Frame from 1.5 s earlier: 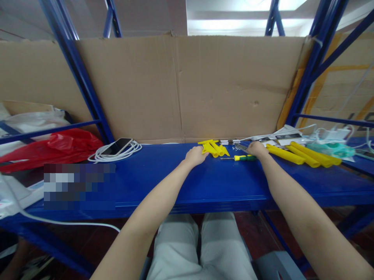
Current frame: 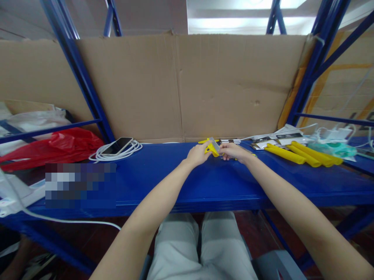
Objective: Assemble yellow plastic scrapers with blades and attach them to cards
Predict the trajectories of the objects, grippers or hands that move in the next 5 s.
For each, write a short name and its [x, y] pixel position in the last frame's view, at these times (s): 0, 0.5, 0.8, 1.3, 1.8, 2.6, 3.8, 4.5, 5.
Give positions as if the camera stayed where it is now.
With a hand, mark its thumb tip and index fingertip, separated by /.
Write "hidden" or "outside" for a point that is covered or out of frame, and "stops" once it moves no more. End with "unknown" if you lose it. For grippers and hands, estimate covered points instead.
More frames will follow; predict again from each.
yellow plastic scraper with long handle: [211, 149] [212, 148] [212, 149] [217, 153] [220, 154] [215, 154] stops
metal scraper blade: [215, 145] [215, 142] [216, 143] [221, 150] [225, 152] [220, 150] stops
left hand: [211, 153]/[211, 141] [212, 152]/[216, 143] [212, 152]/[216, 144] [215, 154]/[219, 147] [218, 155]/[222, 148] [214, 156]/[217, 149] [215, 157]/[218, 150] [215, 157]/[219, 148] [215, 157]/[217, 145]
right hand: [216, 153]/[218, 152] [214, 149]/[220, 150] [214, 151]/[220, 151] [219, 145]/[218, 147] [220, 144]/[222, 147] [225, 154]/[228, 157] unknown

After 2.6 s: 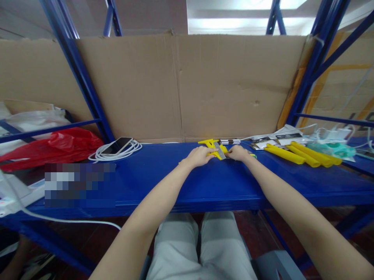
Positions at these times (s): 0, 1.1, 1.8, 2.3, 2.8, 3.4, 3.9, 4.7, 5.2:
small yellow clamp plate: hidden hidden [231, 145] [229, 140] [219, 149] [218, 151] [220, 153] [222, 154] [222, 156]
left hand: [213, 156]/[217, 149] [215, 157]/[218, 150] [215, 157]/[218, 148] [214, 157]/[217, 145] [214, 157]/[214, 141] [215, 157]/[214, 141] [215, 156]/[217, 148] [216, 157]/[218, 149] [216, 158]/[219, 152]

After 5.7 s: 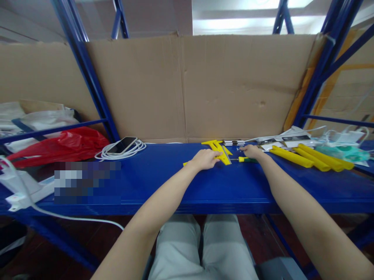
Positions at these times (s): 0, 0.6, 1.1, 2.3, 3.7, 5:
yellow plastic scraper with long handle: [219, 158] [211, 154] [216, 161] [216, 161] [216, 160] [213, 153]
metal scraper blade: hidden [218, 152] [224, 158] hidden hidden hidden
small yellow clamp plate: [225, 158] [216, 154] [221, 159] [222, 161] [222, 160] [217, 153]
left hand: [218, 160]/[220, 154] [209, 157]/[212, 152] [214, 161]/[218, 156] [215, 162]/[220, 156] [215, 161]/[219, 155] [211, 157]/[213, 148]

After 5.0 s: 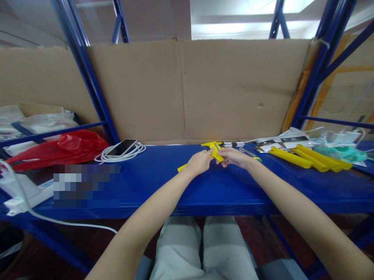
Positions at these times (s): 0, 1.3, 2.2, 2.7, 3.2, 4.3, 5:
yellow plastic scraper with long handle: [213, 155] [196, 162] [197, 166] [197, 167] [194, 164] stops
small yellow clamp plate: [217, 154] [204, 140] [206, 146] [206, 146] [205, 144] [209, 144] [208, 142]
left hand: [211, 158]/[213, 149] [206, 151]/[205, 149] [209, 157]/[207, 154] stops
right hand: [215, 154]/[216, 156] [245, 150]/[243, 149] [244, 152]/[244, 153] [245, 154]/[244, 152] [245, 154]/[243, 152] [215, 150]/[216, 152] [213, 147]/[215, 138]

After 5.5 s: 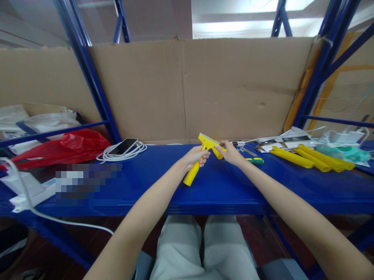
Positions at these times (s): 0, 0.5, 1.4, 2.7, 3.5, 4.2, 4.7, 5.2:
yellow plastic scraper with long handle: [196, 164] [189, 160] [189, 161] [192, 164] stops
small yellow clamp plate: [207, 142] [194, 141] [194, 144] [201, 145] [199, 142] stops
green and yellow screwdriver: [252, 160] [245, 161] [233, 155] [225, 151] [221, 149] stops
left hand: [210, 154]/[207, 152] [197, 150]/[195, 148] [198, 152]/[197, 150] [204, 155]/[203, 152] [203, 153]/[201, 152] stops
right hand: [214, 145]/[217, 143] [245, 159]/[247, 161] [235, 157]/[233, 156] [227, 153]/[225, 151] [224, 150]/[222, 150] [222, 150]/[223, 149] [224, 152]/[223, 147] [225, 152]/[225, 145]

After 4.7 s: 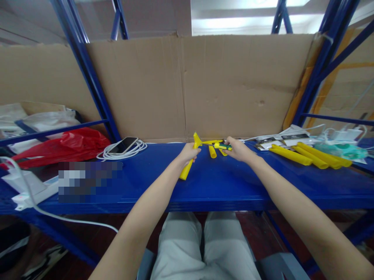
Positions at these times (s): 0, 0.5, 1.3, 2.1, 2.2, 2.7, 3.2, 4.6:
right hand: [224, 150]/[223, 145] [225, 150]/[225, 143] [224, 147]/[225, 144] [224, 139]/[226, 140] [225, 138]/[228, 138] [223, 140]/[230, 142] [224, 138]/[228, 138] [223, 136]/[226, 144]

